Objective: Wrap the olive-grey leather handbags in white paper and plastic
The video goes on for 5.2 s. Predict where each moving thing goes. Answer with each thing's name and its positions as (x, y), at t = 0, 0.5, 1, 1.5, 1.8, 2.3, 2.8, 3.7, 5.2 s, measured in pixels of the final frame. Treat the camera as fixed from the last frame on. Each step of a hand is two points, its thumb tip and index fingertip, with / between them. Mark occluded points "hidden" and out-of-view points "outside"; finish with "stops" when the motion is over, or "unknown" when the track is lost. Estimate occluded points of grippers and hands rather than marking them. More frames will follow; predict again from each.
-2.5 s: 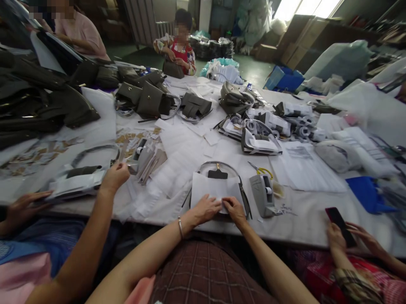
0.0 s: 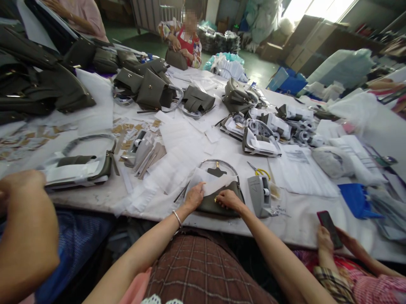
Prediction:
white wrapping sheet: (209, 182) (210, 180) (215, 181) (216, 181) (216, 182) (217, 182) (218, 182) (217, 179) (213, 178)
left hand: (202, 191)/(205, 185) (206, 189)/(211, 185) (218, 203)/(215, 200) (218, 201)/(214, 200) (216, 202)/(215, 202) (216, 200)/(215, 202) (218, 201)/(217, 202) (213, 193)/(214, 195) (210, 201)/(214, 198)
right hand: (218, 197)/(218, 202) (222, 193)/(214, 179) (220, 192)/(221, 191) (219, 195)/(219, 192) (219, 202)/(219, 194) (218, 201)/(219, 194) (218, 201)/(220, 195) (219, 197)/(223, 199) (230, 197)/(230, 198)

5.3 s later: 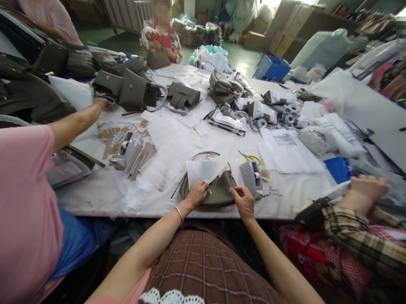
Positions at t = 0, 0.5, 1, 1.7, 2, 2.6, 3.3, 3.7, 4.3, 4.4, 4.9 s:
olive-grey leather handbag: (209, 185) (209, 184) (209, 184) (208, 178) stops
white wrapping sheet: (206, 171) (204, 171) (204, 171) (200, 168) (198, 165) (205, 165) (211, 169) (213, 170) (210, 178) stops
left hand: (205, 191)/(208, 189) (205, 190)/(208, 191) (205, 190)/(208, 191) (208, 195)/(213, 185) (200, 190)/(210, 182) (204, 193)/(207, 187) (104, 217)/(119, 212) (203, 194)/(211, 187) (200, 197)/(207, 193) (201, 197)/(207, 194) (205, 190)/(207, 189)
right hand: (233, 189)/(234, 191) (255, 222)/(256, 226) (245, 214)/(245, 215) (213, 193)/(207, 185) (215, 191)/(205, 183) (211, 190)/(204, 188) (212, 186)/(207, 176) (213, 181)/(212, 181) (208, 197)/(205, 184) stops

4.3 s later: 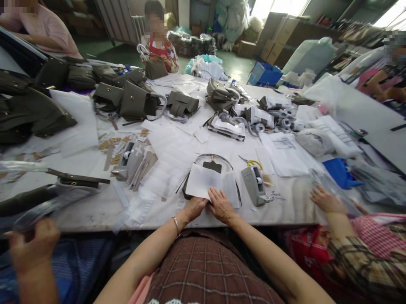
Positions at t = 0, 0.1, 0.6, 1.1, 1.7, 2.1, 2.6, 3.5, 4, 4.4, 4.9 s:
left hand: (204, 205)/(211, 201) (205, 205)/(210, 202) (209, 198)/(211, 196) (208, 196)/(211, 194) (210, 189)/(210, 191) unknown
right hand: (212, 205)/(208, 191) (211, 207)/(208, 191) (210, 207)/(209, 191) (209, 207)/(211, 190) (215, 190)/(212, 192) (214, 187)/(212, 180) (213, 183)/(212, 176) (215, 174)/(218, 179) (217, 171)/(223, 163) (218, 175)/(217, 179) (212, 178)/(214, 177)

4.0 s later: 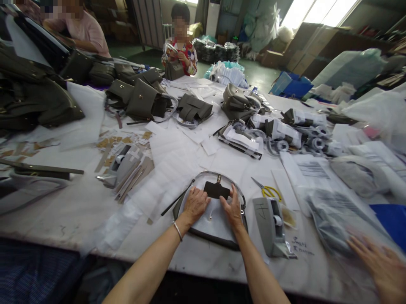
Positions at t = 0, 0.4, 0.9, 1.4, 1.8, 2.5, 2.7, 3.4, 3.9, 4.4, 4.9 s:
left hand: (209, 198)/(206, 199) (200, 195)/(205, 194) (212, 221)/(216, 222) (208, 221)/(216, 221) (208, 229)/(216, 224) (209, 239)/(214, 230) (207, 239)/(213, 230) (206, 238)/(210, 233) (207, 241)/(211, 234) (205, 240)/(212, 229) (206, 239)/(212, 230)
right hand: (223, 196)/(231, 186) (222, 202)/(220, 207) (215, 204)/(217, 203) (216, 204)/(217, 202) (215, 205)/(216, 202) (218, 222)/(215, 225) (217, 222)/(213, 221) (211, 224)/(210, 227) (213, 222)/(212, 223) (229, 236)/(224, 224) (204, 154)/(207, 144)

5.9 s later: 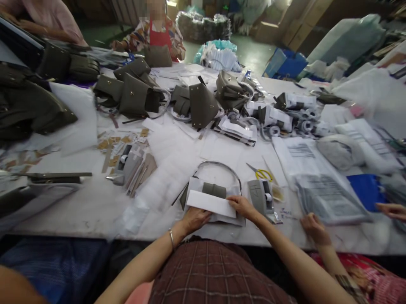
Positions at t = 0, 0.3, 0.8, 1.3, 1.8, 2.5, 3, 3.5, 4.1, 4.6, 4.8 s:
left hand: (208, 218)/(213, 211) (201, 219)/(207, 207) (199, 200)/(198, 201) (194, 201)/(194, 201) (193, 201)/(196, 191) (209, 221)/(214, 205) (212, 212)/(215, 203) (215, 211)/(218, 203) (218, 212)/(220, 202) (220, 217)/(221, 203) (221, 215)/(221, 203)
right hand: (230, 201)/(224, 200) (230, 202)/(224, 200) (228, 204)/(224, 203) (212, 216)/(213, 202) (215, 216)/(212, 201) (219, 218)/(213, 204) (220, 215)/(215, 204) (225, 211)/(216, 204) (227, 213)/(218, 205) (230, 213)/(218, 207) (230, 212)/(219, 206)

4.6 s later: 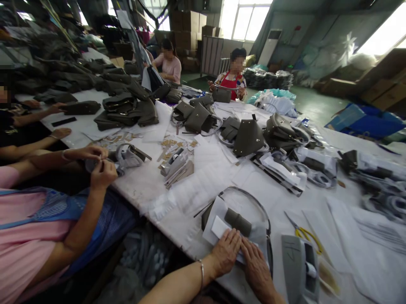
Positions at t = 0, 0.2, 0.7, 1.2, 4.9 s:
white wrapping sheet: (234, 237) (234, 235) (234, 235) (234, 236) (227, 231)
folded white paper strip: (230, 236) (231, 237) (232, 237) (232, 237) (226, 224)
left hand: (238, 255)/(243, 239) (239, 253)/(242, 238) (237, 251)/(242, 240) (236, 251)/(243, 240) (252, 272)/(260, 271)
right hand: (250, 258)/(238, 240) (250, 259)/(239, 241) (248, 260)/(239, 239) (246, 259)/(240, 242) (232, 251)/(234, 232)

